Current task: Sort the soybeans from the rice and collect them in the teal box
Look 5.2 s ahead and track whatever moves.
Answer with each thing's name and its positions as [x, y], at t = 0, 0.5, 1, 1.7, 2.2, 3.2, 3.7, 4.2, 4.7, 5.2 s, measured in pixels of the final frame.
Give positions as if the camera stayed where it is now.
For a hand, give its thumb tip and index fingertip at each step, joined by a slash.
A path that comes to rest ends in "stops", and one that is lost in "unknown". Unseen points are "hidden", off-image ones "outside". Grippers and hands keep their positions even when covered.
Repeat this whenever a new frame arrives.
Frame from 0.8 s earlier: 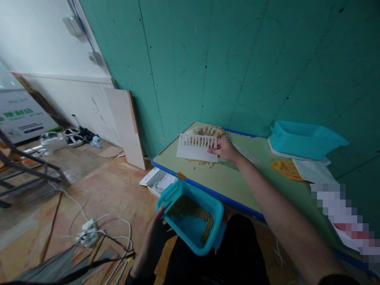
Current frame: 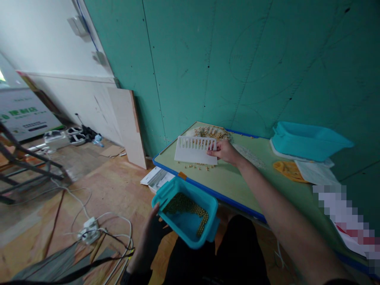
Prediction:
teal plastic box with soybeans: [186, 211] [173, 200] [175, 203] [189, 211] [192, 210] [191, 208] [194, 210] [192, 211] [195, 211] [199, 211]
white slotted plastic divider: [196, 150] [191, 152] [190, 157] [204, 163] [216, 173] [210, 175] [230, 160] [235, 160] [234, 166] [229, 185]
left hand: [160, 202]/[168, 201] [149, 191]/[158, 192] [149, 188]/[160, 189] [159, 194]/[171, 195] [165, 196]/[175, 196] [165, 193]/[174, 196] [166, 195]/[177, 197] [165, 194]/[177, 197] [168, 194]/[178, 196] [170, 196]/[179, 196]
right hand: [205, 155]/[206, 152] [198, 158]/[199, 156] [199, 163]/[200, 160] [214, 169]/[214, 166] [229, 178]/[226, 179] [223, 180]/[218, 179] [243, 169]/[240, 168] [247, 166]/[245, 166] [247, 173]/[244, 172] [246, 192]/[238, 190]

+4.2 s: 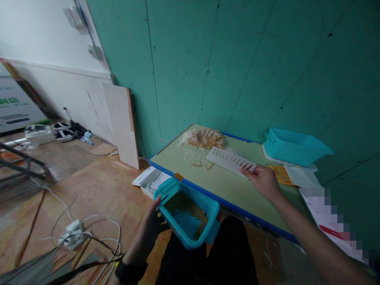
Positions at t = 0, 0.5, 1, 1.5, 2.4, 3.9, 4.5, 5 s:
white slotted plastic divider: [230, 162] [229, 169] [225, 187] [221, 164] [212, 160] [198, 164] [205, 169] [211, 171]
left hand: [161, 195]/[171, 198] [163, 195]/[173, 197] [166, 197]/[174, 198] [163, 197]/[173, 199] [160, 196]/[170, 199] [156, 193]/[164, 195] [156, 195]/[166, 197] [161, 196]/[172, 198]
right hand: [241, 169]/[239, 168] [241, 175]/[238, 174] [240, 194]/[233, 192] [231, 173]/[228, 171] [222, 165]/[220, 165] [208, 167]/[208, 167] [217, 172]/[216, 171] [223, 175]/[221, 173]

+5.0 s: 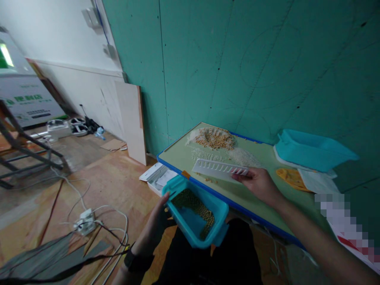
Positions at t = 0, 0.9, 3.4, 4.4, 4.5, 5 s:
teal plastic box with soybeans: [195, 211] [197, 212] hidden hidden [201, 214] [200, 218]
white slotted plastic divider: [219, 170] [224, 178] [242, 172] [238, 195] [236, 196] [201, 180]
right hand: [232, 175]/[230, 174] [235, 183]/[234, 184] [256, 181]/[251, 181] [256, 203]/[247, 199] [255, 205]/[245, 200] [223, 190]/[211, 186]

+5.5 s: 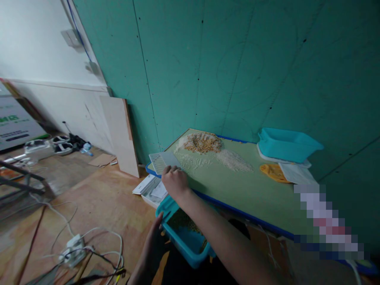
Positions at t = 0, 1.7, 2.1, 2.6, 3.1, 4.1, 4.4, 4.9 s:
teal plastic box with soybeans: [184, 234] [190, 227] [191, 228] [192, 230] [186, 225] [179, 222] [177, 221] [175, 219]
white slotted plastic divider: [166, 163] [233, 159] [242, 157] [237, 171] [225, 159] [214, 146] [212, 146] [208, 146]
left hand: [164, 214]/[169, 211] [167, 216]/[171, 213] [167, 214]/[175, 217] [166, 218]/[167, 213] [162, 216]/[165, 215] [154, 214]/[157, 212] [153, 213]/[160, 213] [151, 211]/[156, 210]
right hand: [170, 173]/[170, 168] [243, 168]/[244, 171] [249, 165]/[250, 164] [249, 178]/[246, 177] [231, 165]/[231, 169] [214, 145]/[217, 147] [213, 146]/[216, 148] [209, 147]/[212, 150]

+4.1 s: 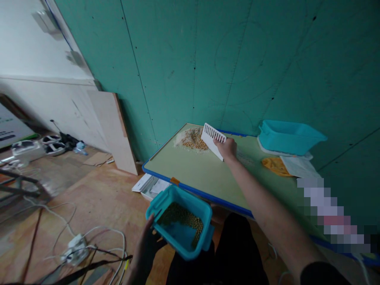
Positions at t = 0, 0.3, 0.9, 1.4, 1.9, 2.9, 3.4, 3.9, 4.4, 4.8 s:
teal plastic box with soybeans: [180, 221] [179, 220] [176, 219] [171, 218] [169, 217] [167, 207] [164, 207] [165, 208] [167, 208] [168, 207]
white slotted plastic divider: [214, 141] [211, 141] [207, 142] [201, 140] [193, 137] [195, 144] [197, 146] [191, 146] [195, 148] [198, 147]
left hand: [154, 215]/[157, 212] [153, 215]/[160, 214] [150, 213]/[156, 211] [146, 213]/[151, 211] [143, 213]/[149, 212] [141, 205]/[145, 202] [137, 206]/[141, 202] [137, 205]/[145, 201] [138, 206]/[147, 201] [141, 210]/[146, 199]
right hand: [214, 140]/[217, 142] [212, 142]/[215, 143] [209, 143]/[212, 145] [204, 142]/[206, 145] [195, 141]/[196, 141] [196, 147]/[198, 146] [199, 149]/[200, 146] [192, 149]/[194, 147] [200, 151]/[199, 148] [203, 148]/[200, 144]

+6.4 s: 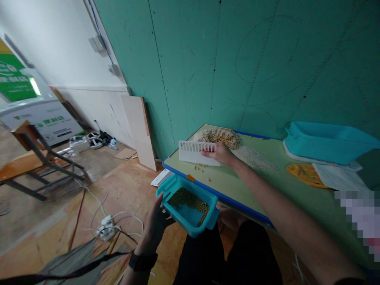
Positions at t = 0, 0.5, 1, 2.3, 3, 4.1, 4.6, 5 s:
teal plastic box with soybeans: [188, 204] [193, 208] [196, 209] [195, 214] [191, 210] [189, 205] [191, 208] [194, 210]
white slotted plastic divider: [199, 153] [197, 156] [202, 161] [208, 150] [204, 153] [201, 158] [203, 161] [206, 162]
left hand: [163, 193]/[172, 194] [168, 196]/[177, 197] [170, 197]/[179, 198] [169, 203]/[178, 203] [165, 202]/[174, 205] [163, 196]/[172, 195] [164, 198]/[174, 198] [167, 199]/[176, 200]
right hand: [200, 154]/[200, 152] [199, 158]/[199, 154] [205, 163]/[204, 160] [211, 151]/[211, 149] [205, 155]/[206, 152] [204, 159]/[205, 155] [207, 162]/[205, 158] [211, 166]/[209, 160]

